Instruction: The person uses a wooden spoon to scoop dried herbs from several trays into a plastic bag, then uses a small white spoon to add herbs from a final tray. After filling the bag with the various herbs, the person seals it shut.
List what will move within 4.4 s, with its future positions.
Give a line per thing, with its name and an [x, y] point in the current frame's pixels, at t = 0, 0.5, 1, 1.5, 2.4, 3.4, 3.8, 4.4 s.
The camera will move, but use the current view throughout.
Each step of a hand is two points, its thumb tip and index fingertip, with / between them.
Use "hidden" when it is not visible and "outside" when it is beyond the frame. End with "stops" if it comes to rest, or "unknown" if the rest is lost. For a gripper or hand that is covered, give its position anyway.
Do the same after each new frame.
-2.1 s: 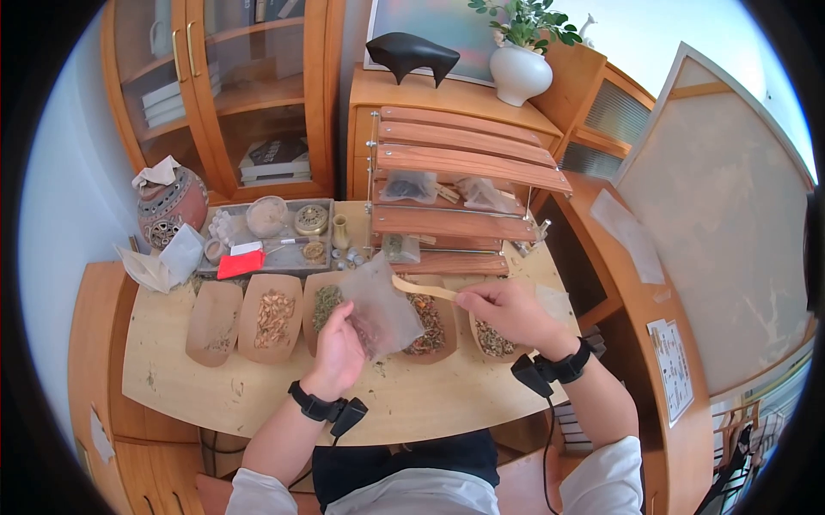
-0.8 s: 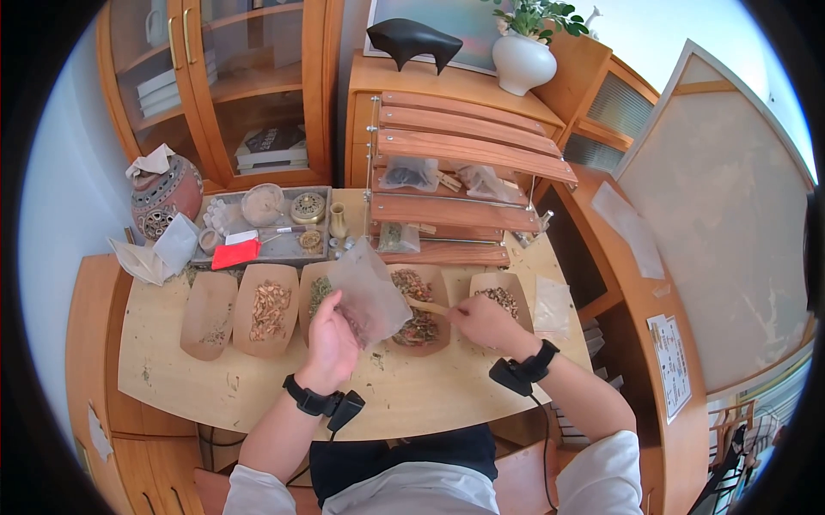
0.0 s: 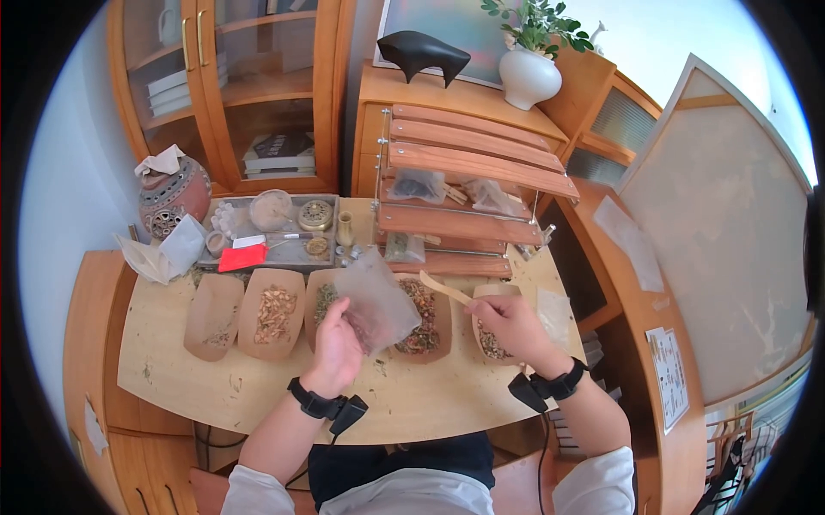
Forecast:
translucent herb bag: [376, 304] [381, 308] [362, 298] [363, 298] [364, 298] [384, 308] [378, 306] [361, 296]
wooden tong-like spoon: [452, 294] [430, 302] [434, 349] [460, 320] [440, 315] [431, 306] [441, 304] [426, 306]
right hand: [475, 305]/[474, 313] [456, 313]/[456, 310] [453, 359]/[457, 356] [477, 325]/[483, 333] [452, 324]/[455, 324] [448, 324]/[451, 316] [469, 324]/[470, 315] [439, 315]/[447, 320]

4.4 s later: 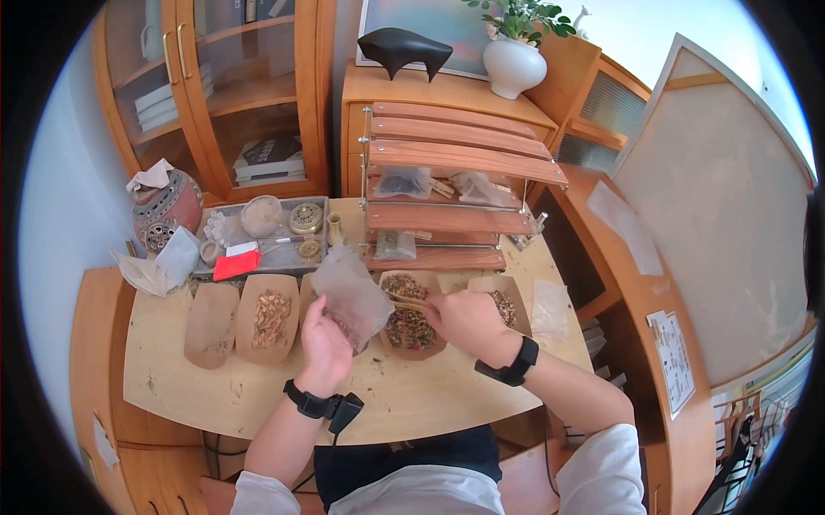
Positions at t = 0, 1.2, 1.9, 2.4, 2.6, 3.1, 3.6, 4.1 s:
translucent herb bag: [352, 296] [353, 298] [354, 298] [351, 300] [352, 297] [373, 286] stops
wooden tong-like spoon: [418, 303] [438, 303] [427, 307] [451, 315] [454, 330] [461, 345] [449, 333] [432, 320]
left hand: [323, 293]/[346, 283] [325, 295]/[347, 284] [326, 294]/[349, 283] [322, 296]/[342, 283] [325, 293]/[344, 281] [346, 281]/[364, 273] [348, 285]/[366, 278] [341, 284]/[362, 276]
right hand: [431, 310]/[440, 316] [454, 310]/[461, 314] [439, 311]/[449, 318] [469, 316]/[478, 326] [469, 330]/[479, 339] [475, 346]/[483, 352] [460, 336]/[470, 349] [442, 325]/[447, 328]

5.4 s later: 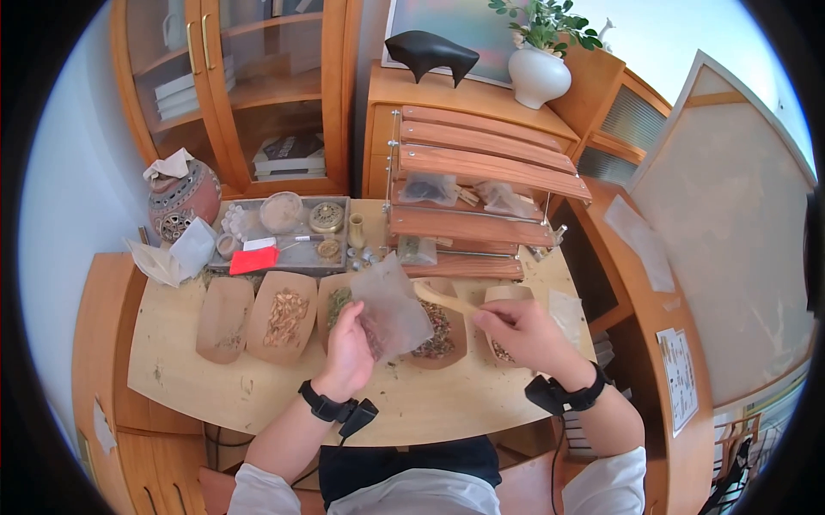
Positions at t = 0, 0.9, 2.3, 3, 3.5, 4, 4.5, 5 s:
translucent herb bag: [388, 309] [376, 300] [361, 295] [361, 295] [363, 296] [363, 296] [374, 301] [386, 307]
wooden tong-like spoon: [452, 303] [439, 320] [445, 312] [452, 296] [448, 311] [433, 319] [452, 297] [432, 297]
left hand: [360, 301]/[377, 294] [347, 297]/[368, 287] [330, 294]/[351, 284] [331, 293]/[351, 281] [332, 292]/[352, 282] [333, 292]/[353, 280] [344, 295]/[366, 286] [357, 300]/[379, 293]
right hand: [481, 318]/[481, 318] [451, 329]/[454, 329] [465, 321]/[468, 323] [465, 302]/[467, 306] [465, 310]/[470, 316] [448, 327]/[449, 328] [478, 310]/[468, 315] [460, 310]/[452, 314]

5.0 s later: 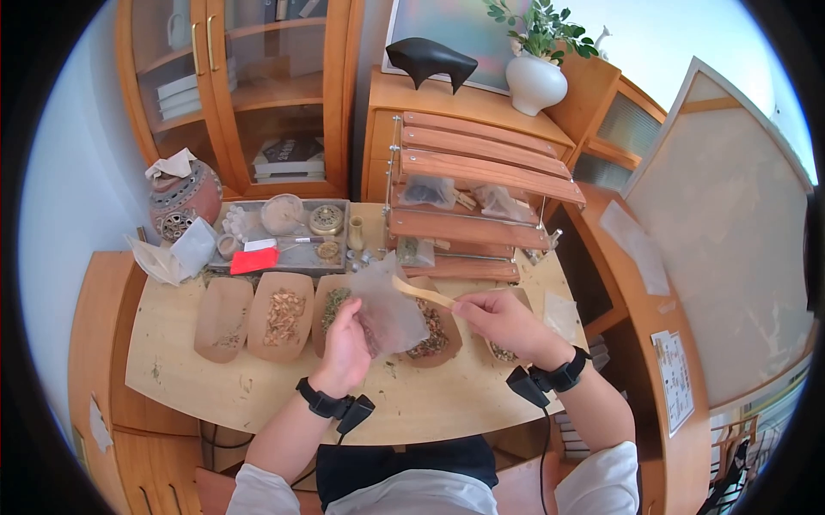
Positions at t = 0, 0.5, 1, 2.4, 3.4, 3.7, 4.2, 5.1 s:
translucent herb bag: [385, 306] [386, 306] [435, 385] [473, 407] [359, 354] [357, 329] [380, 294] [360, 297]
wooden tong-like spoon: [431, 296] [476, 302] [470, 356] [477, 376] [449, 322] [444, 322] [458, 320] [447, 330]
left hand: [357, 300]/[378, 293] [357, 297]/[383, 292] [401, 370]/[425, 362] [454, 409]/[442, 398] [336, 355]/[356, 341] [330, 327]/[353, 311] [356, 290]/[376, 282] [339, 295]/[359, 284]
right hand: [458, 309]/[450, 313] [495, 326]/[488, 331] [471, 389]/[472, 394] [488, 407]/[485, 392] [455, 346]/[469, 340] [455, 349]/[464, 341] [462, 352]/[468, 346] [467, 343]/[470, 342]

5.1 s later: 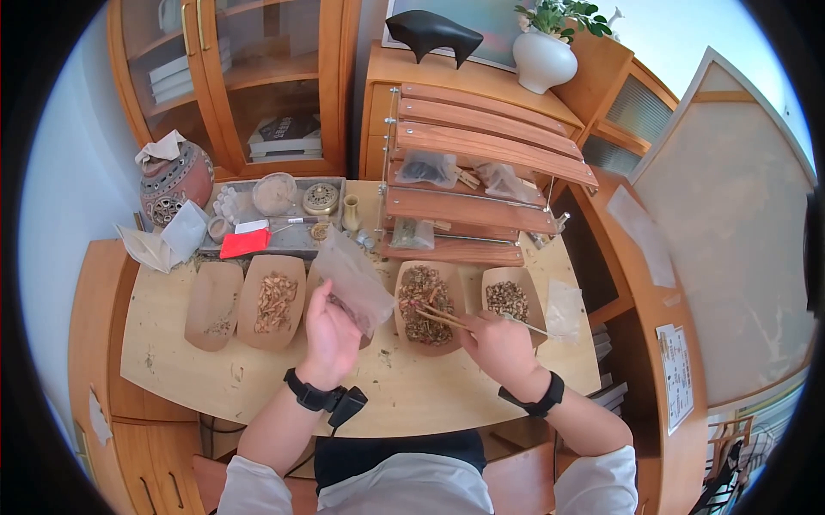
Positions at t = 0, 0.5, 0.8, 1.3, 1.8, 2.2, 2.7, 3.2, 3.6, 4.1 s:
translucent herb bag: [352, 282] [360, 285] [365, 287] [380, 290] [387, 294] [375, 288] [360, 281] [364, 286] stops
wooden tong-like spoon: [446, 318] [458, 310] [450, 308] [456, 296] [435, 293] [460, 284] [441, 294] [461, 290] [451, 294] [445, 298]
right hand: [467, 333]/[470, 332] [480, 317]/[482, 323] [465, 321]/[470, 324] [478, 312]/[477, 313] [458, 309]/[456, 309] [488, 302]/[486, 302] [465, 304]/[470, 306] [483, 296]/[483, 296] [474, 299]/[479, 306] [462, 311]/[461, 308]

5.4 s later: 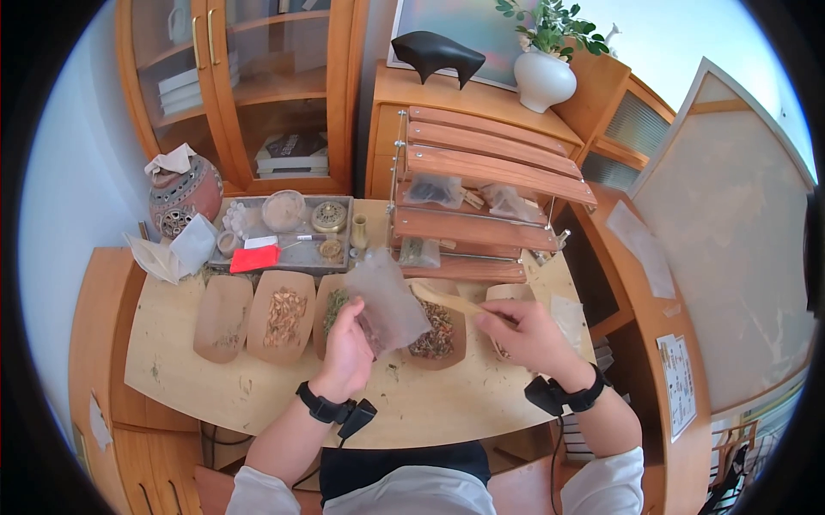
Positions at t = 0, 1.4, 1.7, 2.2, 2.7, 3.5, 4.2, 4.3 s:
translucent herb bag: [385, 304] [372, 299] [373, 300] [378, 299] [393, 307] [384, 303] [367, 297] [368, 297]
wooden tong-like spoon: [450, 301] [447, 322] [447, 319] [453, 306] [442, 305] [460, 337] [445, 309] [452, 295]
left hand: [360, 299]/[378, 290] [348, 298]/[367, 286] [350, 298]/[367, 285] [353, 298]/[371, 288] [366, 301]/[386, 294] [359, 302]/[376, 292] [338, 294]/[359, 283] [340, 295]/[360, 284]
right hand: [483, 321]/[481, 316] [465, 333]/[468, 333] [463, 331]/[465, 329] [476, 323]/[476, 315] [467, 323]/[466, 311] [484, 343]/[487, 337] [472, 315]/[472, 309] [475, 305]/[476, 299]

